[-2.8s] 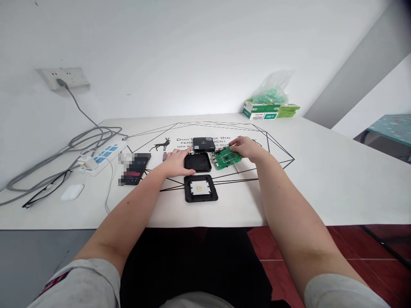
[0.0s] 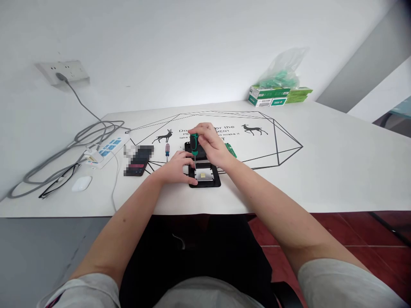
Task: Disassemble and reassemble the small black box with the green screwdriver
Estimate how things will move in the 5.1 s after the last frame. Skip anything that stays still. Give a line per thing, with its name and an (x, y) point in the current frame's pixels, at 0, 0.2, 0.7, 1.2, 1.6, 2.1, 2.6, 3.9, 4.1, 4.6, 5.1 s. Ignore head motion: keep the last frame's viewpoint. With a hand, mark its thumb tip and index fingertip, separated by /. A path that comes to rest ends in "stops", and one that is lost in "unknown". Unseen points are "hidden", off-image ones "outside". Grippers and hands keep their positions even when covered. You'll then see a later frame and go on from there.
green and black screwdriver: (195, 146) (197, 145) (198, 144) (200, 144) (197, 145) (196, 144) (198, 144) (197, 143) (196, 143) (196, 141) (200, 136)
left hand: (197, 185)/(194, 172) (197, 185)/(194, 172) (198, 179)/(194, 171) (192, 172)/(194, 171) (192, 170)/(193, 170) (189, 166)/(190, 166) (185, 157)/(186, 160) (186, 157)/(187, 160) (188, 163)/(190, 166) (194, 171)/(194, 171) (195, 164)/(190, 167)
right hand: (199, 136)/(188, 135) (203, 133)/(195, 134) (199, 137)/(193, 131) (193, 146)/(203, 133) (203, 137)/(192, 135) (189, 148)/(193, 133) (203, 140)/(193, 133) (191, 144)/(191, 132) (192, 146)/(192, 129) (192, 144)/(193, 125) (194, 139)/(200, 122)

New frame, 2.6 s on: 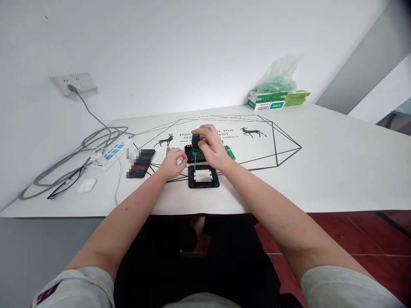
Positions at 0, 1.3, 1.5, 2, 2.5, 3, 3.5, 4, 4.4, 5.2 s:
green and black screwdriver: (195, 145) (194, 145) (193, 145) (194, 142) (197, 139) (201, 138) (193, 149) (192, 151) (190, 156) (193, 152)
left hand: (184, 159)/(185, 162) (185, 159)/(186, 162) (187, 165)/(189, 167) (193, 172)/(193, 172) (193, 166)/(189, 169) (176, 150)/(180, 147) (194, 182)/(195, 173) stops
right hand: (200, 142)/(190, 135) (188, 145)/(189, 134) (190, 148)/(190, 131) (190, 146)/(190, 128) (192, 141)/(197, 125) (195, 140)/(200, 125) (189, 153)/(187, 138) (187, 154)/(184, 141) (188, 155)/(185, 147) (188, 153)/(195, 141)

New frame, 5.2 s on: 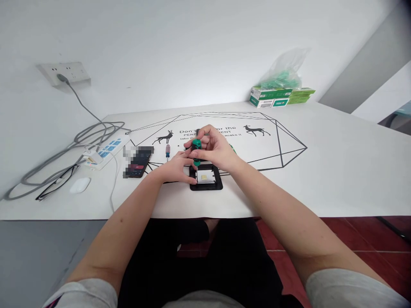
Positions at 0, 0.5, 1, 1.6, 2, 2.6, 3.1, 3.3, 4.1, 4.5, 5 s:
green and black screwdriver: (196, 152) (195, 152) (198, 150) (197, 151) (196, 149) (197, 146) (199, 144) (201, 143) (206, 144) (211, 148) (212, 153)
left hand: (196, 184)/(196, 172) (196, 184)/(196, 172) (196, 184)/(197, 173) (196, 184)/(197, 172) (196, 184)/(196, 172) (196, 184)/(196, 173) (196, 183)/(198, 174) (196, 183)/(199, 179) (183, 158)/(183, 159) (188, 158)/(188, 154) (200, 169)/(199, 164)
right hand: (192, 154)/(198, 140) (199, 141)/(190, 141) (194, 148)/(194, 138) (190, 153)/(197, 139) (198, 145)/(190, 137) unknown

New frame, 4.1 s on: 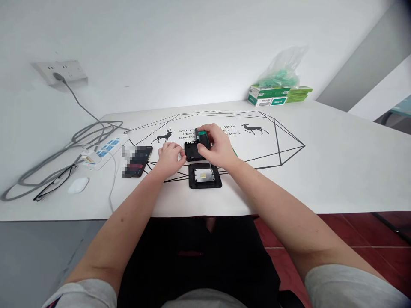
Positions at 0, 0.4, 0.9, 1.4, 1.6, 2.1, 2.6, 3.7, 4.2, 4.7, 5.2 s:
green and black screwdriver: (205, 143) (210, 147) (212, 150) (214, 146) (214, 144) (214, 144) (212, 144) (211, 141) (210, 139) stops
left hand: (182, 157)/(182, 158) (187, 157)/(188, 153) (200, 168)/(198, 163) (205, 159)/(201, 157) (205, 154)/(201, 154) (204, 174)/(205, 163) (204, 183)/(196, 175) (205, 180)/(205, 167) stops
right hand: (201, 146)/(197, 134) (200, 140)/(206, 136) (214, 144)/(206, 143) (214, 136)/(209, 139) (212, 130)/(207, 140) (215, 133)/(208, 135) (214, 137)/(208, 136) (213, 135)/(206, 129) (212, 130)/(206, 128) (209, 132)/(205, 128) (206, 135)/(203, 128)

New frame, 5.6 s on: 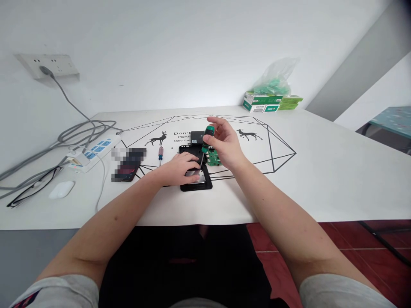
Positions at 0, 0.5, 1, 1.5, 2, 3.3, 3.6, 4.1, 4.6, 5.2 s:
green circuit board: (215, 158) (215, 158) (215, 158) (215, 158) (215, 158) (214, 156) (213, 154) (196, 148) (187, 154) (190, 154)
green and black screwdriver: (207, 140) (224, 134) (238, 144) (239, 151) stops
silver metal plate with yellow pad: (196, 177) (196, 177) (196, 177) (196, 177) (196, 170) (221, 177) stops
left hand: (198, 178)/(199, 173) (179, 155)/(179, 159) (173, 153)/(175, 153) (186, 174)/(185, 160) (184, 175)/(183, 155) (184, 162)/(181, 156) (183, 162)/(181, 153) stops
right hand: (202, 137)/(207, 121) (218, 126)/(224, 120) (232, 143)/(233, 139) (201, 167)/(199, 161) (197, 178)/(190, 171) (223, 168)/(221, 167) (222, 161)/(221, 161) (204, 150)/(202, 152) (193, 157)/(190, 159) (191, 159)/(198, 153)

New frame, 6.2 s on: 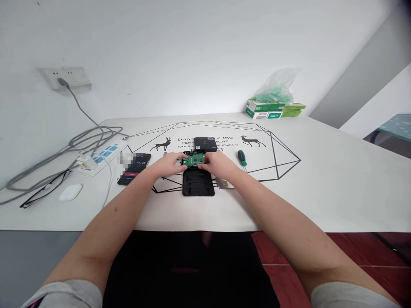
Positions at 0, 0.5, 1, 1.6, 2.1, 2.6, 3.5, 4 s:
silver metal plate with yellow pad: (224, 183) (224, 183) (224, 183) (224, 179) (212, 167) (196, 180) stops
left hand: (186, 167)/(188, 159) (186, 166)/(186, 158) (189, 170)/(187, 159) (187, 182)/(188, 156) (186, 179)/(185, 156) (178, 161)/(182, 158) (179, 163)/(181, 165) (179, 162)/(179, 165)
right hand: (200, 166)/(205, 165) (200, 166)/(206, 165) (205, 168)/(210, 166) (221, 188)/(220, 175) (213, 177)/(210, 169) (194, 189)/(198, 183) (195, 191)/(195, 184) (194, 190)/(193, 182)

